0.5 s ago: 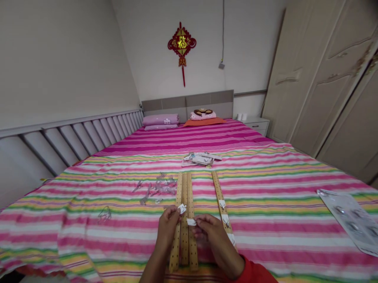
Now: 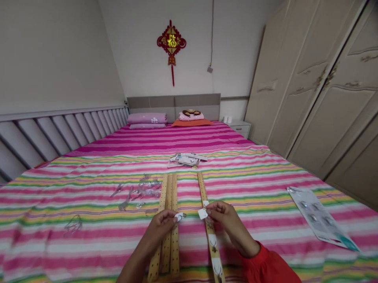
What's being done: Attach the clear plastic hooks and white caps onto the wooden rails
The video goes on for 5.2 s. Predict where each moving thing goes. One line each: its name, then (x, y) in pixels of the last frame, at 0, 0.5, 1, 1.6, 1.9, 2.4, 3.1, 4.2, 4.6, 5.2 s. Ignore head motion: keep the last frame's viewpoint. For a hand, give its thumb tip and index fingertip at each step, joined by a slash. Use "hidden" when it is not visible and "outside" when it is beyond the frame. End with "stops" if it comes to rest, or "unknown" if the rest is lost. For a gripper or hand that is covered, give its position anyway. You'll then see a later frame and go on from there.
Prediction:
white adhesive hook: (203, 214) (210, 217) (208, 221) (209, 220) (208, 220) (210, 213) (208, 192) (205, 192) stops
white adhesive hook: (179, 217) (182, 217) (174, 217) (167, 219) (164, 220) (170, 231) stops
left hand: (179, 217)/(180, 218) (182, 213)/(180, 220) (173, 216)/(170, 223) (162, 219)/(159, 222) (162, 220)/(164, 226) (169, 216)/(175, 205) (210, 191)/(206, 193) unknown
right hand: (206, 209)/(208, 209) (214, 213)/(215, 216) (212, 217)/(213, 219) (213, 216)/(214, 218) (213, 215)/(215, 218) (214, 209)/(216, 211) (211, 189)/(211, 190) (207, 191)/(209, 192) (206, 191)/(209, 193) (220, 207)/(223, 213)

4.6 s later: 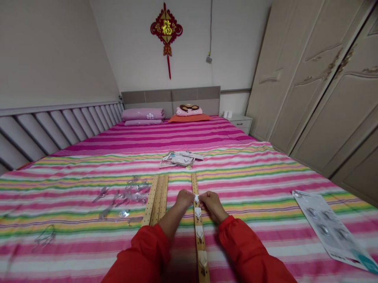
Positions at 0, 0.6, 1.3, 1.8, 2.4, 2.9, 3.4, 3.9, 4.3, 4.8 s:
white adhesive hook: (151, 248) (151, 248) (153, 246) (160, 237) (180, 239) (196, 215) (196, 218) (196, 215) (198, 213) (202, 209)
right hand: (198, 196)/(202, 198) (210, 222)/(214, 228) (177, 278)/outside (175, 256)/(177, 265) (188, 245)/(183, 244) (200, 215)/(201, 216) (199, 222)/(203, 218) (198, 210)/(198, 207) (199, 217)/(201, 217) (203, 212)/(204, 214)

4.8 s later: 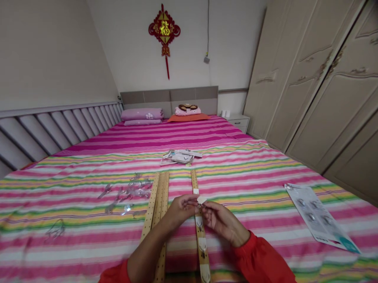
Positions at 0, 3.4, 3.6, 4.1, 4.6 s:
white adhesive hook: (201, 200) (195, 182) stops
right hand: (202, 203)/(203, 205) (197, 179)/(201, 185) (201, 181)/(206, 188) (190, 228)/(196, 235) (177, 233)/(184, 240)

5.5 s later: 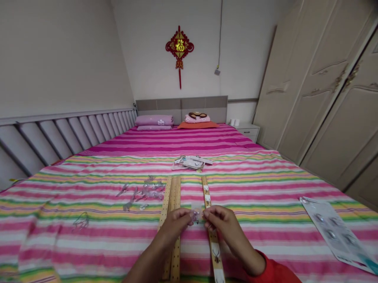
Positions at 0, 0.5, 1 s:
clear plastic hook: (197, 215) (203, 199) (205, 180)
left hand: (195, 211)/(197, 216) (204, 200)/(203, 198) (203, 179)/(202, 179)
right hand: (204, 210)/(204, 215) (207, 199)/(209, 205) (206, 178)/(209, 181)

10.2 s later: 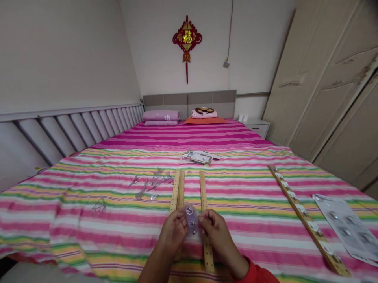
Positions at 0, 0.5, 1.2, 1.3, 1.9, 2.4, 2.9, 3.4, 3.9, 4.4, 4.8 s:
clear plastic hook: (190, 211) (186, 212) (178, 200) (175, 198) (171, 207) (182, 214) (201, 239) (205, 254) (215, 267) (218, 274) (216, 249)
clear plastic hook: (193, 226) (190, 225) (192, 220) (193, 217) (191, 215) (186, 235) (182, 248) (178, 262) (174, 280) stops
left hand: (186, 212)/(187, 206) (189, 210)/(188, 214) (179, 199)/(177, 203) (178, 199)/(175, 203) (173, 208)/(169, 214) (182, 215)/(179, 220) (198, 241)/(196, 242) (205, 262)/(210, 261) outside (210, 275)/outside (205, 252)/(205, 278)
right hand: (197, 214)/(202, 221) (195, 217)/(197, 221) (200, 218)/(199, 223) (200, 216)/(201, 220) (198, 222)/(191, 224) (191, 233)/(189, 243) (214, 233)/(211, 234) (211, 240)/(204, 241) (217, 254)/(208, 249) (222, 267)/(214, 265) (222, 253)/(218, 252)

